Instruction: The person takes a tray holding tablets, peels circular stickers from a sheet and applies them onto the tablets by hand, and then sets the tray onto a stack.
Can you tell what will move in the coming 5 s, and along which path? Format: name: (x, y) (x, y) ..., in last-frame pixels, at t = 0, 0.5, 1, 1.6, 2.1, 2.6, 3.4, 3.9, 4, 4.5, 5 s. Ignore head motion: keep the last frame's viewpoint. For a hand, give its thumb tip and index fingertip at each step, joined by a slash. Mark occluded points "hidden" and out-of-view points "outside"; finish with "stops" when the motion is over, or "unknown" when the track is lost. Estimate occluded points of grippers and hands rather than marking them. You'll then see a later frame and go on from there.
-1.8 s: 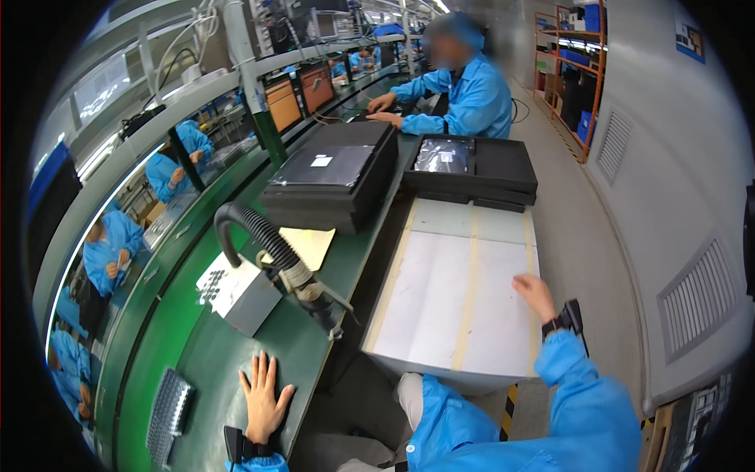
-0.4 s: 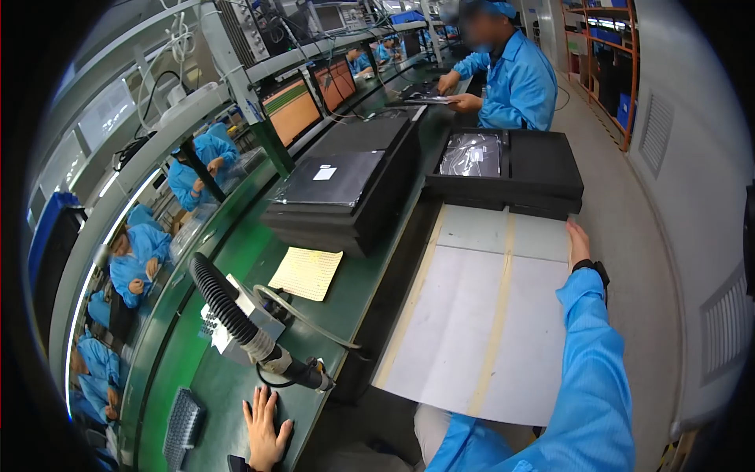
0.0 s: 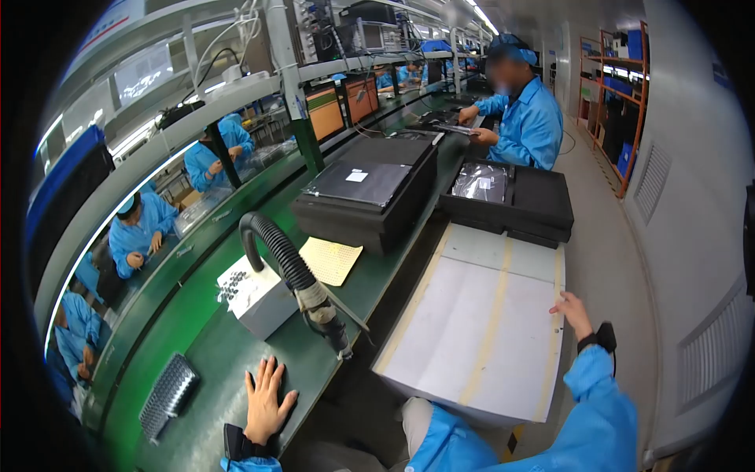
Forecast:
right hand: (556, 301)/(556, 294) (549, 389)/(566, 372) (536, 391)/(546, 377) stops

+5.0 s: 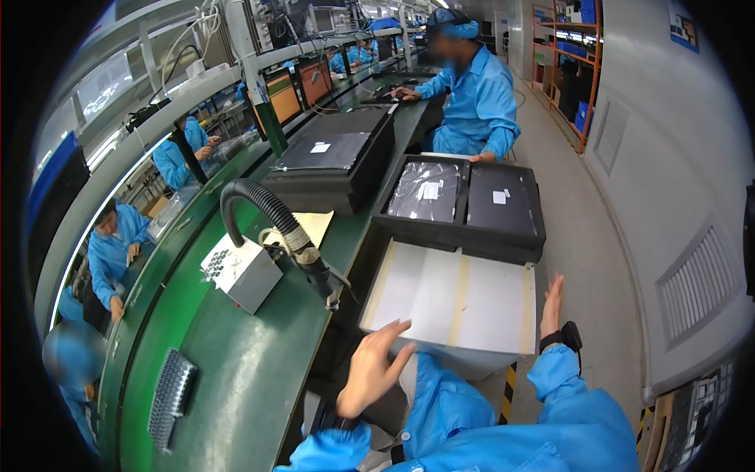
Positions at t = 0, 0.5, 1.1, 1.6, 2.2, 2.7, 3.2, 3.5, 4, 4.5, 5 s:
black foam tray with two tablets: (462, 196) (463, 187) (463, 197) (463, 257) (461, 280) (491, 302) (504, 297) (306, 403) (258, 438) (248, 445) (248, 445)
black foam tray with two tablets: (458, 248) (459, 238) (459, 252) (460, 324) (437, 295) stops
clear sheet of black circular stickers: (216, 263) (216, 263) (216, 263) (216, 263) (216, 263) (216, 263) (216, 263) (216, 263) (216, 263) (218, 265) (168, 354)
left hand: (409, 345)/(405, 324) (371, 241)/(379, 244) (373, 236)/(374, 239) (355, 307)/(368, 305) (363, 314)/(356, 305) (415, 361)/(396, 353) (381, 436)/(344, 420) outside outside outside (194, 468)/(213, 438)
right hand: (558, 280)/(552, 274) (549, 256)/(534, 261) (552, 263)/(534, 273) (574, 323)/(550, 313) (561, 303)/(554, 303) (585, 292)/(582, 297) (606, 305)/(596, 300) (457, 364)/(457, 326) (295, 390)/(283, 363) (225, 279)/(220, 263) (186, 358)/(177, 359)

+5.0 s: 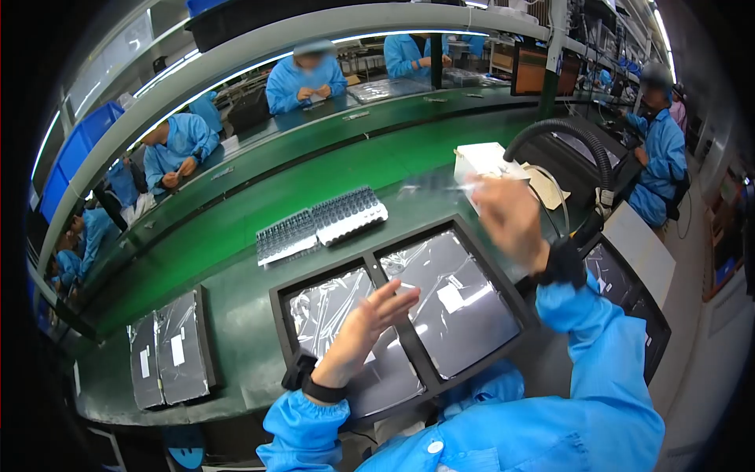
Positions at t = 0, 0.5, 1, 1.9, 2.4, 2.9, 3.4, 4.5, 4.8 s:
clear sheet of black circular stickers: (439, 186) (393, 322) (398, 338) (401, 293) (420, 298) (440, 304) (442, 303) (409, 303) (410, 301)
left hand: (373, 305)/(406, 287) (390, 306)/(402, 299) (406, 317)/(412, 321) (403, 269)/(396, 266) (415, 289)/(412, 283) (429, 311)/(433, 293) (430, 310)/(435, 290) (412, 278)/(416, 276) (412, 277)/(415, 275)
right hand: (483, 204)/(481, 197) (419, 303)/(413, 279) (425, 321)/(414, 314) (455, 277)/(454, 268) (441, 246)/(443, 239) (401, 264)/(402, 260) (410, 270)/(403, 262) (426, 293)/(422, 280) (431, 290)/(430, 280)

